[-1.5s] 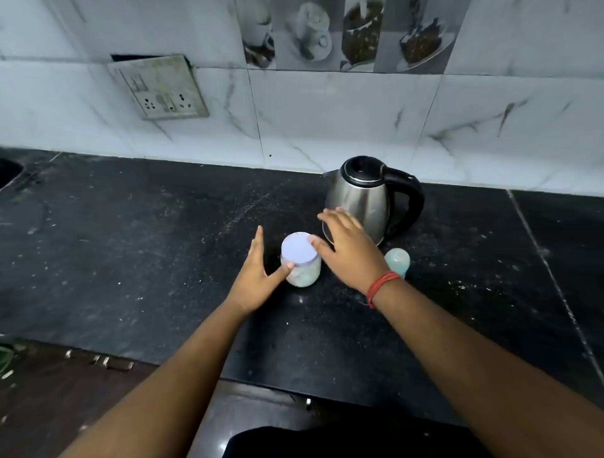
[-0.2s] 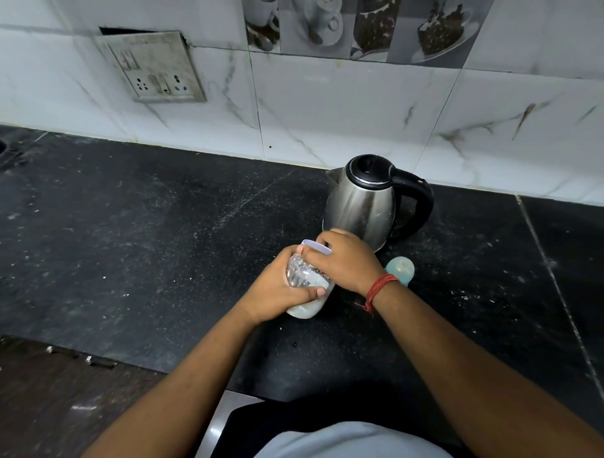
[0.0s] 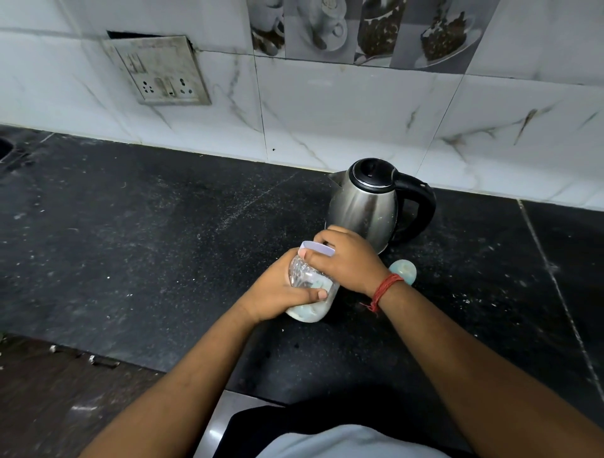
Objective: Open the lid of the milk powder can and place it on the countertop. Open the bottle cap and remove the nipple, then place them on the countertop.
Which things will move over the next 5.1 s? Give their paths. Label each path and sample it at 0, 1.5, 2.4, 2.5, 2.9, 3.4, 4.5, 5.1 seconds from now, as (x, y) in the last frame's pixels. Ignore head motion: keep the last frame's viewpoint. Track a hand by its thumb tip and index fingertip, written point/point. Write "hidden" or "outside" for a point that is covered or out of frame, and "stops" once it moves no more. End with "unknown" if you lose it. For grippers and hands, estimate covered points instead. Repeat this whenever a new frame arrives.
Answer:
clear milk powder jar: (311, 290) (304, 273) (292, 262) (285, 258) (271, 257) (270, 261) stops
lavender jar lid: (318, 248) (315, 243) (330, 218) (330, 228) (315, 274) (312, 277) (322, 275) (322, 275)
clear printed baby bottle: hidden (382, 293) (382, 293) (382, 293) (382, 293) (382, 293) (394, 295) (370, 287)
bottle nipple with blue ring: hidden hidden hidden hidden (397, 281) (397, 281) (394, 282) (375, 272)
left hand: (324, 292)/(321, 257) (323, 289)/(308, 238) (309, 281)/(288, 232) (303, 277)/(278, 230) (284, 281)/(263, 241) (283, 285)/(251, 239) (379, 274)/(372, 254) (385, 293)/(371, 268)
right hand: (301, 250)/(317, 255) (305, 259)/(307, 231) (317, 232)/(324, 191) (319, 243)/(324, 202) (310, 289)/(325, 269) (308, 299)/(322, 265) (386, 286)/(402, 261) (377, 263)/(383, 258)

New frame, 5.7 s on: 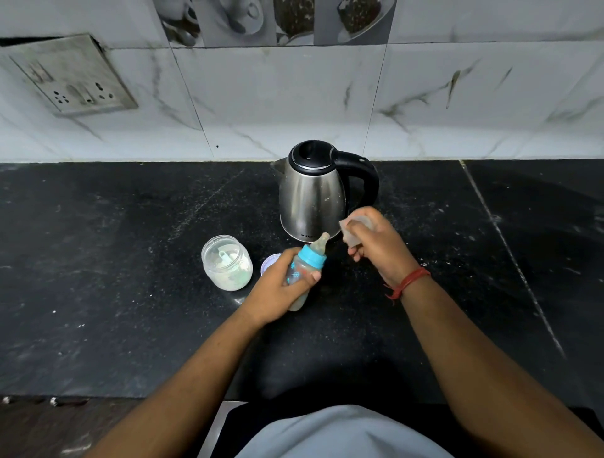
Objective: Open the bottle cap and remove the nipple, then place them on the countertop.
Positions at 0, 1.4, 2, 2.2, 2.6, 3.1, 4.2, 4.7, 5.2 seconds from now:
clear printed baby bottle: (300, 280) (305, 271) (312, 272) (317, 283) (313, 262) (313, 261) (310, 264) (311, 264) (303, 247)
clear bottle cap: (356, 230) (367, 272) stops
bottle nipple with blue ring: (314, 252) (317, 243) (325, 234) (328, 238) (322, 224) (322, 223) (319, 227) (323, 221) (352, 239)
left hand: (319, 273)/(313, 255) (324, 275)/(315, 247) (329, 276)/(320, 248) (332, 280)/(333, 257) (331, 261)/(321, 236) (330, 259)/(321, 236) (325, 264)/(317, 239) (325, 264)/(317, 241) (316, 262)/(305, 232)
right hand: (345, 222)/(344, 224) (302, 256)/(314, 247) (304, 243)/(312, 240) (320, 248)/(315, 238) (317, 236)/(321, 218) (313, 230)/(318, 214) (316, 242)/(323, 211) (320, 236)/(328, 202) (344, 252)/(353, 231)

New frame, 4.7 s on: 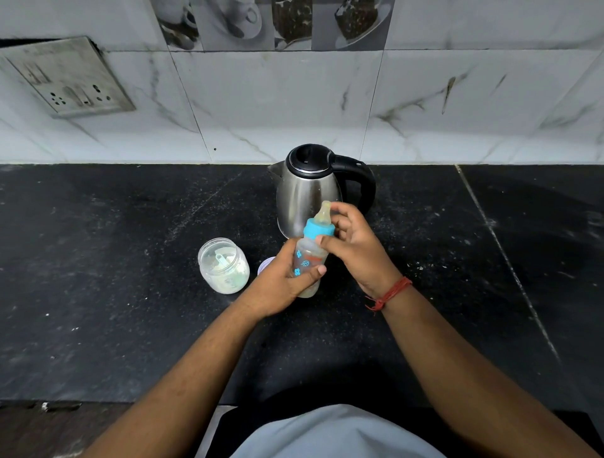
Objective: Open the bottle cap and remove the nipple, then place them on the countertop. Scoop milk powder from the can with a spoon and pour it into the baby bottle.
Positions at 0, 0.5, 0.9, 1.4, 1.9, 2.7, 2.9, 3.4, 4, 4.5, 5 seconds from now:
clear milk powder jar: (224, 265) (224, 265) (224, 265) (224, 265) (224, 265) (224, 265) (222, 267) (231, 258) (260, 257) (259, 259) (254, 259)
clear printed baby bottle: (308, 267) (300, 251) (310, 261) stops
bottle nipple with blue ring: (320, 225) (349, 243) (340, 265) (340, 272) stops
left hand: (322, 267)/(314, 244) (313, 265)/(302, 235) (320, 274)/(310, 249) (321, 280)/(309, 250) (308, 258)/(290, 228) (228, 285)/(193, 244) (235, 289)/(215, 247) (243, 281)/(213, 238) (270, 278)/(254, 236) (271, 281)/(254, 235) (267, 282)/(245, 236)
right hand: (317, 239)/(325, 206) (340, 255)/(350, 235) (334, 278)/(345, 238) (329, 285)/(346, 240) (338, 252)/(353, 221) (230, 271)/(237, 239) (232, 277)/(229, 251) (268, 253)/(241, 229) (272, 275)/(261, 259) (273, 267)/(270, 256) (267, 271)/(257, 257)

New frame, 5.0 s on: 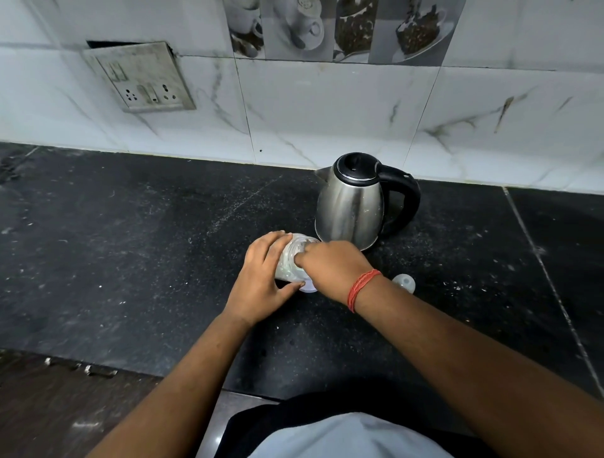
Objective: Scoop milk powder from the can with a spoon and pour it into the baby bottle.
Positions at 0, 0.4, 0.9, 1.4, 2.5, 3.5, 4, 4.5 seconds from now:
clear milk powder jar: (293, 258) (292, 257) (292, 257) (292, 256) (284, 256) (259, 263) stops
small pale green scoop: hidden hidden (290, 259) (289, 255) (292, 253) (269, 254) (295, 237) (365, 237)
left hand: (303, 281)/(288, 235) (304, 281)/(287, 235) (305, 283)/(282, 235) (306, 277)/(281, 236) (301, 275)/(272, 240) (275, 280)/(247, 246) (283, 262)/(250, 220) (343, 275)/(319, 232)
right hand: (306, 271)/(296, 256) (309, 271)/(302, 259) (306, 275)/(305, 259) (306, 269)/(301, 253) (308, 253)/(302, 254) (286, 255)/(278, 254) (314, 239)/(309, 240) (386, 244)/(380, 243)

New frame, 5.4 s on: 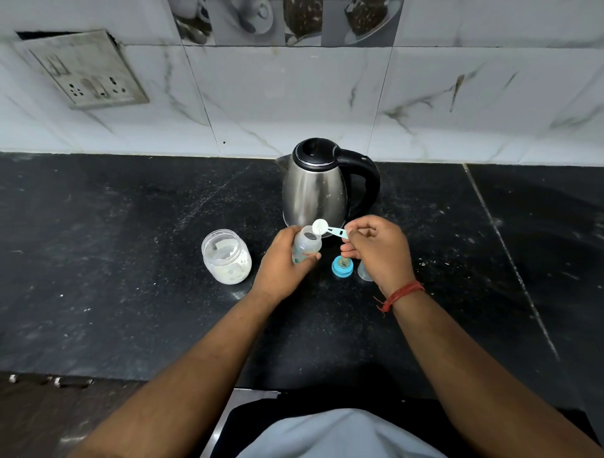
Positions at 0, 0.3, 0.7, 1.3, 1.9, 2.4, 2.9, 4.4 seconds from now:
clear printed baby bottle: (306, 246) (300, 246) (296, 239) (297, 237) (310, 252) (316, 255) stops
small pale green scoop: (330, 229) (317, 232) (309, 231) (310, 228) (338, 226) (343, 228) (335, 216) (217, 249)
left hand: (318, 255)/(307, 232) (314, 255)/(300, 229) (310, 250)/(296, 225) (311, 248)/(297, 222) (320, 261)/(312, 240) (321, 266)/(317, 242) (304, 252)/(291, 220) (204, 250)/(185, 218)
right hand: (353, 233)/(346, 232) (335, 234)/(330, 233) (327, 233)/(318, 229) (334, 230)/(321, 226) (358, 235)/(356, 228) (363, 237)/(361, 230) (355, 225)/(353, 218) (218, 237)/(214, 234)

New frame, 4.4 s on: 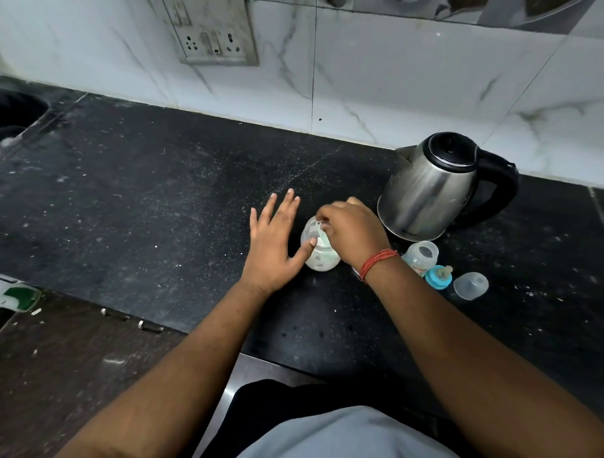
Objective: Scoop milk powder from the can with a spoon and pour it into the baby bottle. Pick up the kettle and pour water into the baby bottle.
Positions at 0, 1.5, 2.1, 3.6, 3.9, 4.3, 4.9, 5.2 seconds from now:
clear printed baby bottle: (420, 257) (420, 258) (410, 248) (388, 188) (387, 193) (385, 193) (373, 183) (373, 180)
steel electric kettle: (430, 189) (430, 189) (431, 193) (510, 203) (511, 205) (513, 193) (508, 168) (504, 162)
left hand: (314, 235)/(296, 196) (441, 276)/(428, 238) (428, 258)/(422, 235) (407, 203)/(394, 177) (405, 211)/(392, 181) (403, 212)/(388, 176) (392, 200)/(377, 167) (391, 195)/(380, 164)
right hand: (324, 222)/(319, 218) (492, 202)/(517, 177) (478, 205)/(483, 191) (595, 188)/outside (589, 171)/(597, 156) (584, 146)/(591, 134) (565, 101)/(574, 92) (556, 90)/(556, 83)

